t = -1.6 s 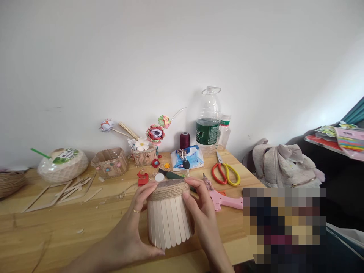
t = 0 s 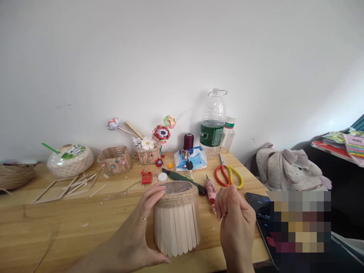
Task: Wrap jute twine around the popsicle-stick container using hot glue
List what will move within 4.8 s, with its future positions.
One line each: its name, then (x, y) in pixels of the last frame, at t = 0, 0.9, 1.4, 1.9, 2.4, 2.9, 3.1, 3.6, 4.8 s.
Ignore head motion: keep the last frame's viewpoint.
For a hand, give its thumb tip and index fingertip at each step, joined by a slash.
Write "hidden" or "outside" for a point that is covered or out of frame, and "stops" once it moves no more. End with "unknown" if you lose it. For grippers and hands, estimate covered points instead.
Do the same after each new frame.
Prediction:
popsicle-stick container: (176, 218) (176, 221) (175, 220) (175, 216) (174, 219) (172, 210) (170, 221) (163, 210) (153, 216)
left hand: (168, 257)/(164, 192) (167, 255)/(166, 194) (168, 258)/(168, 191) (162, 250)/(162, 187) (165, 253)/(164, 187) (163, 249)/(158, 180) (158, 223)/(159, 181) (154, 181)/(161, 190) (145, 235)/(145, 227)
right hand: (229, 186)/(224, 211) (192, 205)/(189, 210) (195, 197)/(190, 208) (219, 181)/(218, 194) (188, 199)/(182, 199) (227, 184)/(226, 197) (228, 191)/(230, 207) (221, 197)/(215, 199) (170, 249)/(165, 245)

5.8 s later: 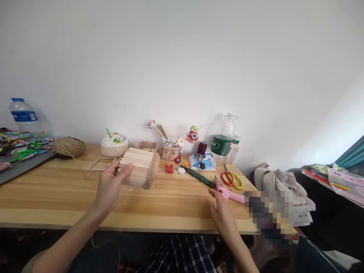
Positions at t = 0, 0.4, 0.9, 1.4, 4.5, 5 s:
popsicle-stick container: (139, 168) (129, 162) (103, 152) (105, 157) hidden hidden
pink hot glue gun: (225, 193) (225, 193) (225, 193) (225, 193) (228, 189) (242, 175)
left hand: (133, 163)/(133, 160) (119, 155)/(117, 154) (88, 146)/(87, 145) (89, 150)/(89, 150) unknown
right hand: (206, 197)/(206, 197) (152, 209)/(159, 189) (139, 184)/(140, 173) (99, 197)/(109, 181) (238, 189)/(227, 187) (249, 180)/(240, 176)

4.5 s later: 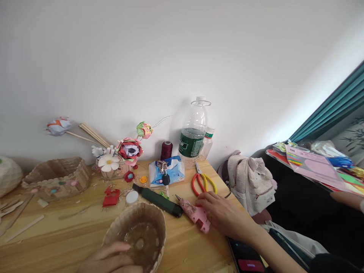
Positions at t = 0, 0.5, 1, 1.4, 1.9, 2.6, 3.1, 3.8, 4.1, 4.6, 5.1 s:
popsicle-stick container: hidden hidden (138, 239) (139, 245) (139, 245) (139, 245) (139, 245) (139, 228) (143, 217) (140, 207) (143, 218)
pink hot glue gun: (197, 215) (215, 181) (209, 183) (205, 183) (210, 183) stops
right hand: (211, 211)/(196, 210) (223, 187)/(213, 183) (222, 182)/(207, 177) (213, 182)/(203, 180) outside outside (148, 234)/(142, 250) (123, 251)/(143, 254) (160, 175)/(157, 190) (154, 169)/(152, 172) (165, 172)/(164, 191)

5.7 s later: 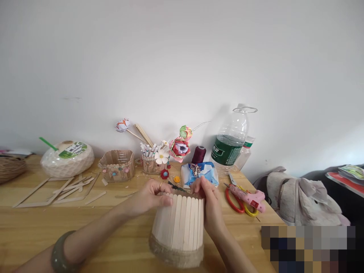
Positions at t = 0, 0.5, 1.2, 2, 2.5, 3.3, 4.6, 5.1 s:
popsicle-stick container: (178, 227) (179, 225) (171, 215) (171, 214) (175, 215) stops
left hand: (174, 201)/(164, 207) (171, 180)/(177, 189) (171, 182)/(171, 194) (174, 192)/(180, 193) (180, 202)/(184, 200) (173, 202)/(168, 208) (178, 239)/(162, 243) (174, 201)/(165, 216)
right hand: (202, 176)/(198, 195) (200, 177)/(203, 198) (169, 207)/(171, 187) (181, 199)/(174, 203) (180, 197)/(181, 212) (173, 200)/(178, 210) (167, 243)/(176, 227) (180, 209)/(178, 211)

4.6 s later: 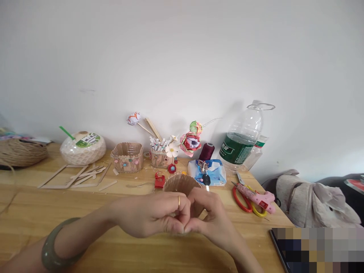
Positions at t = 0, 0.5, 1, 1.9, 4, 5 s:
popsicle-stick container: (181, 196) (181, 196) (181, 196) (181, 196) (165, 215) (176, 209)
left hand: (193, 228)/(176, 230) (187, 192)/(178, 206) (186, 190)/(182, 197) (183, 190)/(188, 181) (179, 195)/(185, 198) (172, 232)/(181, 222)
right hand: (181, 231)/(186, 218) (193, 201)/(189, 203) (194, 198)/(184, 200) (213, 144)/(209, 142) (237, 173)/(206, 154) (186, 226)/(185, 233)

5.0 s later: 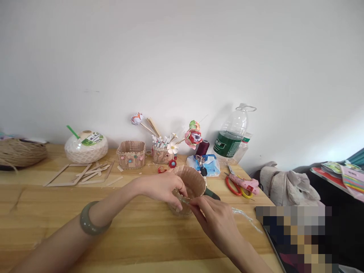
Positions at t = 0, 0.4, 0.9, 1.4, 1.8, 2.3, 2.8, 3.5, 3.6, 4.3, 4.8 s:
popsicle-stick container: (187, 189) (187, 195) (189, 195) (190, 201) (188, 209) (183, 212) (183, 199) (182, 207) (181, 207) (181, 195) (181, 195)
thin iridescent braided ribbon: (240, 213) (261, 230) (214, 201) (233, 214) (232, 211) (219, 210) (198, 201) (195, 220) (194, 221) (187, 200) (168, 202)
left hand: (182, 210)/(188, 203) (186, 190)/(189, 191) (184, 186)/(188, 186) (178, 187)/(183, 188) (172, 185)/(177, 185) (166, 187)/(170, 189) (169, 193)/(172, 192) (167, 206)/(171, 205) (166, 205)/(170, 205) (164, 183)/(174, 189) (161, 173)/(169, 177)
right hand: (193, 203)/(192, 209) (202, 190)/(202, 194) (217, 186)/(217, 193) (216, 183)/(217, 189) (216, 182)/(212, 180) (209, 188)/(202, 189) (201, 199)/(200, 204) (201, 215)/(199, 218) (199, 217)/(197, 219) (216, 212)/(198, 199) (190, 142)/(187, 141)

